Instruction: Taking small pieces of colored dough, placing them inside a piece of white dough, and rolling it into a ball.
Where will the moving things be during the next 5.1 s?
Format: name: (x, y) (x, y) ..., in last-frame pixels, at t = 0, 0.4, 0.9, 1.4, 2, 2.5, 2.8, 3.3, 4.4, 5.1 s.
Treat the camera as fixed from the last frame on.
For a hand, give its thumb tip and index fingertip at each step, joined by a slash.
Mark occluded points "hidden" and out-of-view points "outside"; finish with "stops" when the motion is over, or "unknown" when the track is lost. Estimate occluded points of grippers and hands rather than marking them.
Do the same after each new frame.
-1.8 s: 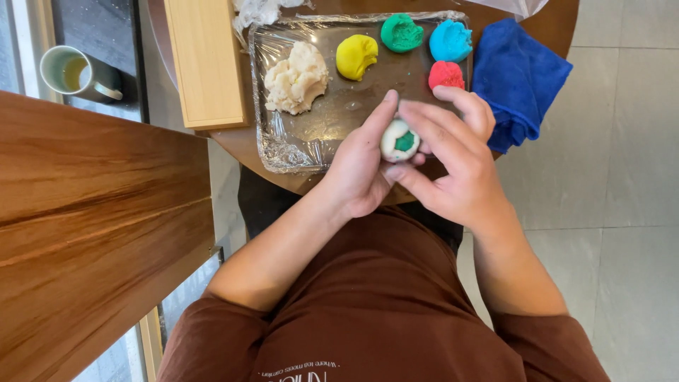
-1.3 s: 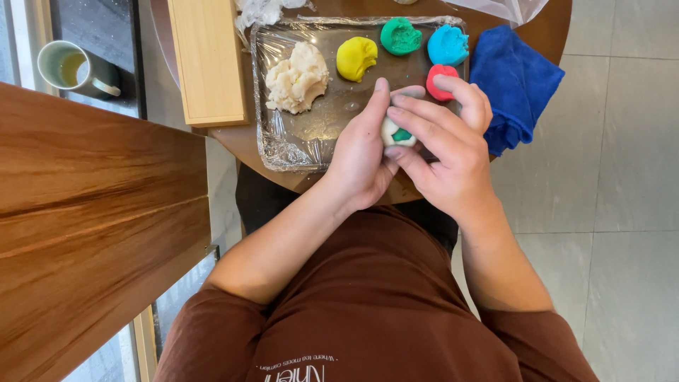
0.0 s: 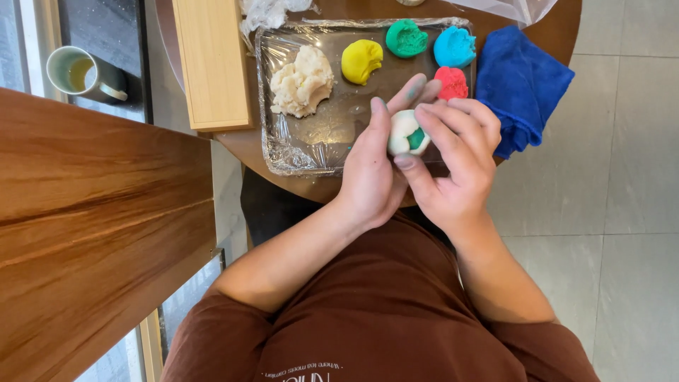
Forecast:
white dough ball with green filling: (408, 134) (409, 134) (409, 135) (409, 133) (408, 127) (407, 139) (410, 139) (407, 131) (414, 156) (413, 149)
left hand: (375, 99)/(422, 78) (386, 99)/(422, 85) (387, 93)/(438, 92) (385, 102)/(415, 92) (382, 104)/(415, 84) (388, 113)/(427, 88) (402, 118)/(431, 94) (387, 98)/(417, 71) (423, 113)/(449, 123) (415, 112)/(444, 112)
right hand: (399, 150)/(418, 114) (407, 139)/(409, 123) (409, 139)/(410, 122) (411, 145)/(418, 118) (413, 153)/(413, 123) (407, 153)/(415, 134) (410, 152)/(415, 140) (406, 145)/(413, 124) (424, 149)/(427, 149) (424, 151)/(421, 154)

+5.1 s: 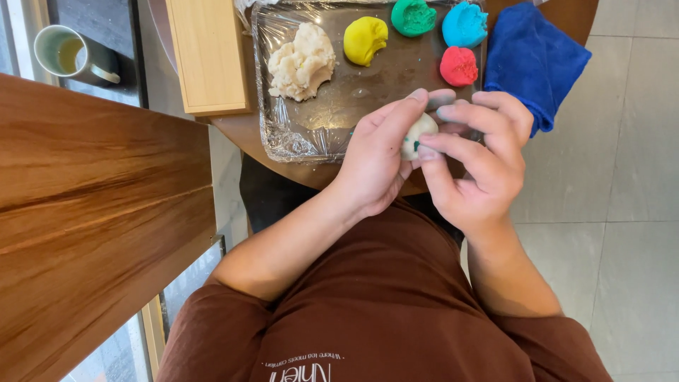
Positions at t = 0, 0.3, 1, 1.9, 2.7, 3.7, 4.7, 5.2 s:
white dough ball with green filling: (419, 137) (418, 137) (420, 138) (431, 151) (418, 143) (416, 145) (426, 143) (413, 154)
left hand: (423, 97)/(453, 96) (416, 96)/(449, 93) (410, 110)/(451, 91) (431, 108)/(472, 109) (403, 110)/(439, 112) (392, 117)/(435, 106) (399, 104)/(434, 82) (399, 87)/(461, 92)
right hand: (432, 138)/(429, 142) (422, 144)/(419, 143) (428, 153)/(436, 147) (439, 162)/(442, 158) (431, 159)/(427, 156) (429, 156)/(459, 132) (399, 154)/(427, 116) (384, 182)/(418, 126)

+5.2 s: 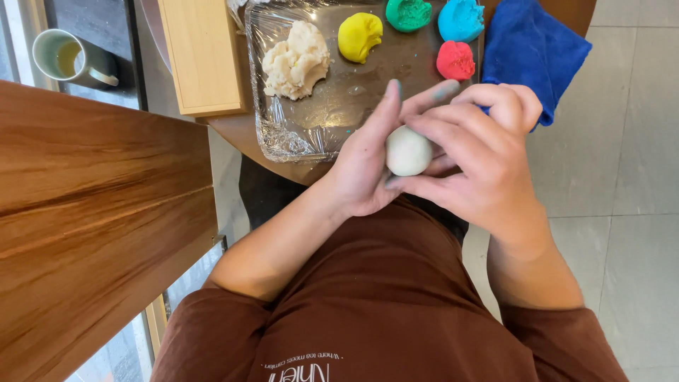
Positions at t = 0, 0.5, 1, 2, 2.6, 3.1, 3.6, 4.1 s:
white dough ball with green filling: (408, 151) (396, 148) (384, 145) (397, 130) (438, 136) (402, 147) (394, 136) (386, 125)
left hand: (393, 83)/(457, 86) (341, 72)/(419, 31) (364, 75)/(441, 57) (376, 64)/(419, 82) (390, 102)/(443, 100) (381, 74)/(446, 95) (467, 64)/(561, 61) (354, 57)/(436, 72)
right hand: (379, 179)/(412, 122) (330, 203)/(326, 126) (425, 135)/(445, 76) (366, 167)/(405, 85) (421, 176)/(448, 75) (386, 210)/(401, 91) (310, 199)/(288, 91) (415, 164)/(417, 99)

